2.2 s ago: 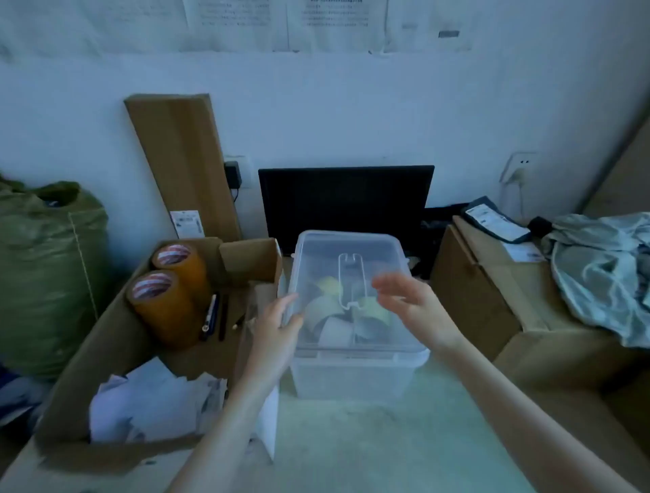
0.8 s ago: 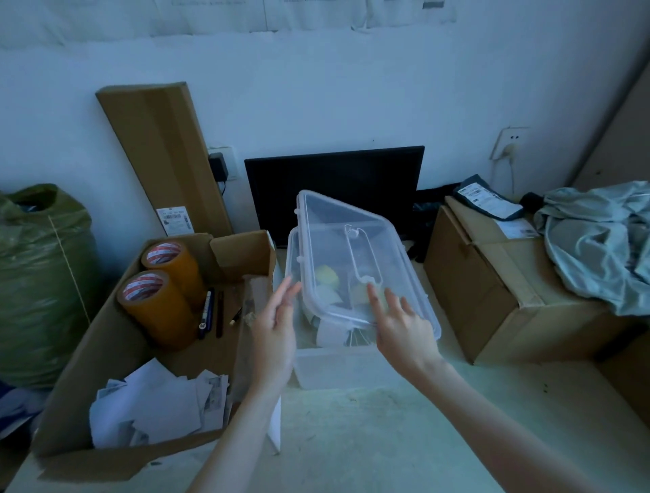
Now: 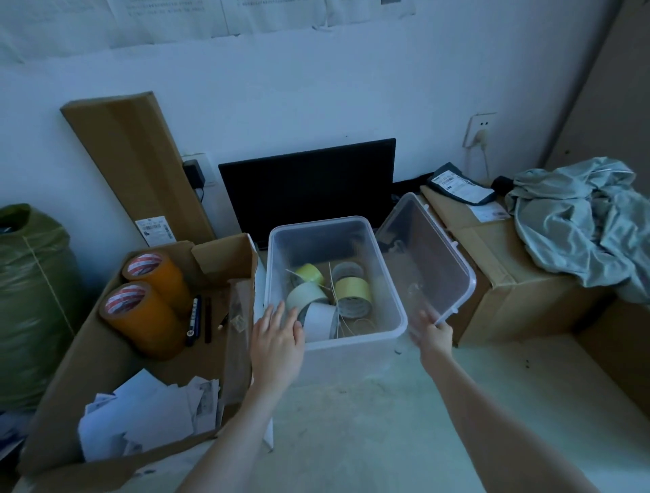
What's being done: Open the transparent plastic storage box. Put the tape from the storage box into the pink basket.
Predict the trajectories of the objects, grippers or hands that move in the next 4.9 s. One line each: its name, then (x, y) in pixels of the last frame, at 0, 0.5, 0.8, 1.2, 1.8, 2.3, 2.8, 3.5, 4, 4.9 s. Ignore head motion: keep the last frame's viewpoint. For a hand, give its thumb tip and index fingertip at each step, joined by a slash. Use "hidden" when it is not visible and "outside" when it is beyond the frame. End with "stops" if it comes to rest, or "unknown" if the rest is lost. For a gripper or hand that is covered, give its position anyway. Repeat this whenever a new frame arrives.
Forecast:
white tape roll: (319, 322) (319, 322) (319, 322) (318, 321) (323, 314) (329, 280) (347, 263) (348, 255) (466, 321) outside
beige tape roll: (305, 300) (305, 300) (305, 300) (305, 300) (305, 300) (308, 301) (311, 303) (311, 286) (391, 313) outside
left hand: (296, 320)/(293, 312) (297, 324)/(294, 317) (300, 320)/(300, 306) (315, 309)/(310, 306) (311, 304)/(313, 301) (320, 286)/(321, 276) (308, 297)/(303, 261) (306, 292)/(296, 270) (388, 331)/(366, 295) outside
right hand: (417, 315)/(418, 307) (421, 339)/(420, 347) (383, 280)/(378, 285) (352, 290)/(348, 267) (337, 300)/(336, 292) (339, 274)/(341, 278) (360, 260)/(358, 266) (363, 249)/(359, 253) (491, 325)/(480, 325) outside

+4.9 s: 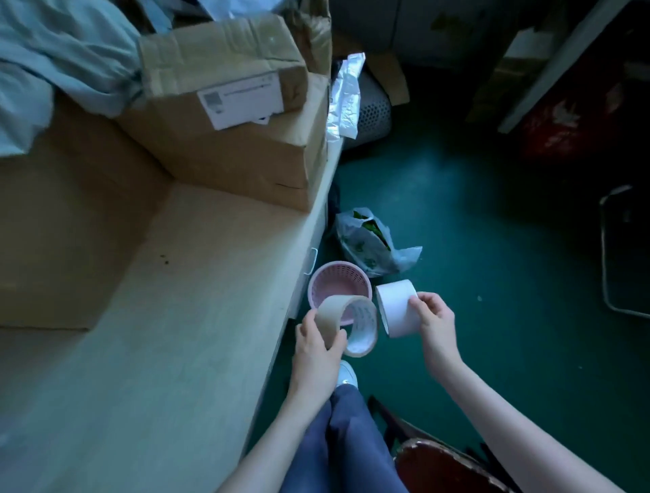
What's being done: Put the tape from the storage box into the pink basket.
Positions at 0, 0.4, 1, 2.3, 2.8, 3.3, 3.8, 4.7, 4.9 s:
white tape roll: (397, 308) (380, 291) (358, 296) hidden hidden hidden hidden hidden hidden
beige tape roll: (347, 324) (338, 301) (332, 298) (333, 293) (333, 293) hidden hidden hidden hidden
left hand: (342, 328)/(315, 306) (336, 305)/(316, 304) (331, 297)/(314, 298) (328, 323)/(339, 317) (251, 378)/(268, 374) outside unknown
right hand: (411, 301)/(408, 302) (390, 290)/(387, 290) (365, 299)/(365, 301) (386, 314)/(380, 307) (322, 347)/(314, 340) outside unknown

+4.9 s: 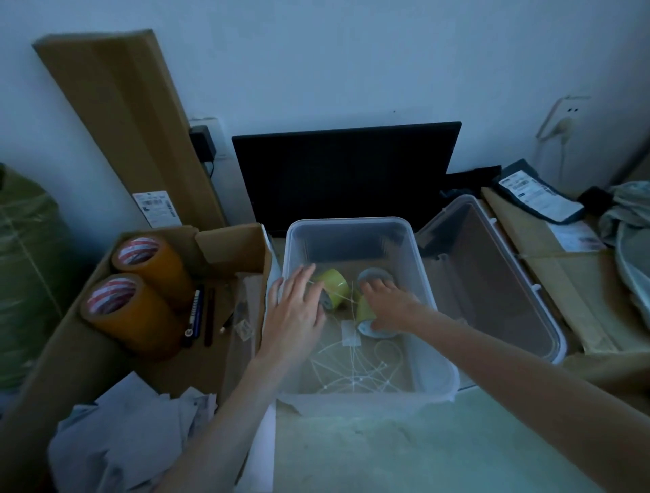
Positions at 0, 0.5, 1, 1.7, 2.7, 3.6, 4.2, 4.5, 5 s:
shiny yellow-green tape roll: (331, 289) (331, 289) (331, 289) (338, 293) (347, 308) outside outside outside outside
pale yellow tape roll: (372, 315) (361, 309) (396, 269) (392, 276) (412, 307) outside outside outside outside
left hand: (316, 309)/(319, 286) (312, 308)/(314, 288) (320, 289)/(333, 258) (321, 287)/(343, 270) (348, 343)/(338, 292) outside outside outside outside
right hand: (370, 323)/(364, 281) (377, 312)/(362, 282) (407, 301)/(416, 251) (401, 304)/(412, 259) (412, 343)/(432, 297) outside outside outside outside

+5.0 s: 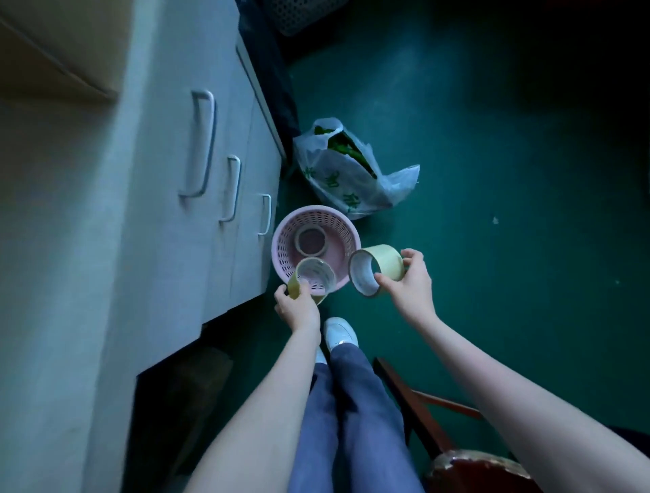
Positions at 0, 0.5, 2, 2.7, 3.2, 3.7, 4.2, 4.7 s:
shiny yellow-green tape roll: (312, 281) (331, 272) stops
pale yellow tape roll: (376, 269) (351, 271) hidden hidden hidden hidden hidden hidden
left hand: (304, 280)/(289, 285) (285, 290)/(290, 283) unknown
right hand: (375, 274)/(398, 253) (351, 273)/(373, 255) unknown

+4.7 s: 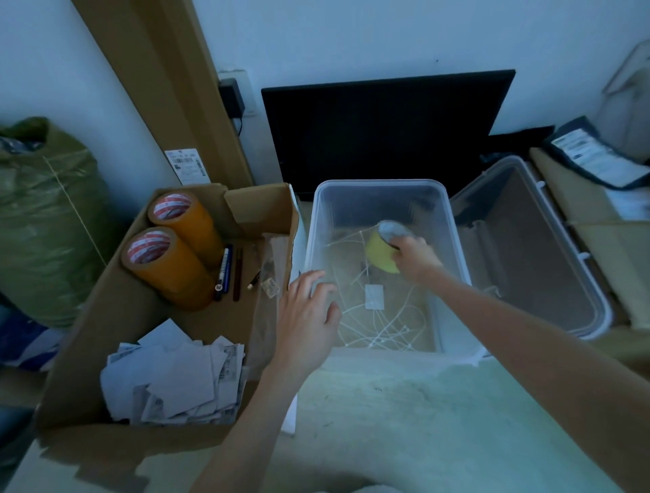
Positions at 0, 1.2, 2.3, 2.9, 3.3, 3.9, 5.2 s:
clear yellowish tape roll: (388, 246) (382, 325) outside outside outside outside outside
left hand: (332, 301)/(335, 292) (350, 299)/(367, 295) outside outside outside outside outside
right hand: (405, 253)/(388, 240) (403, 369)/(425, 300) outside outside outside outside outside

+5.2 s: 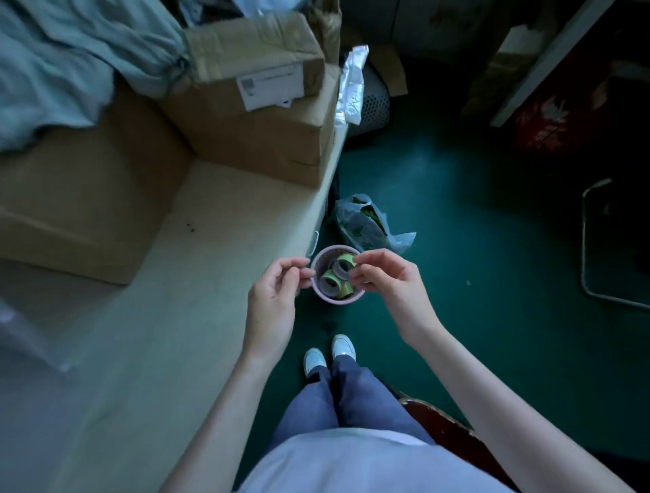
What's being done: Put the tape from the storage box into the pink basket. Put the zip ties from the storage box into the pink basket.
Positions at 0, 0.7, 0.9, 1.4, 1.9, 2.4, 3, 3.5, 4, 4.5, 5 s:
left hand: (293, 270)/(310, 266) outside outside outside outside outside outside outside outside outside outside
right hand: (362, 271)/(355, 266) (105, 366)/(73, 381) outside outside outside outside (10, 469)/outside outside outside outside outside

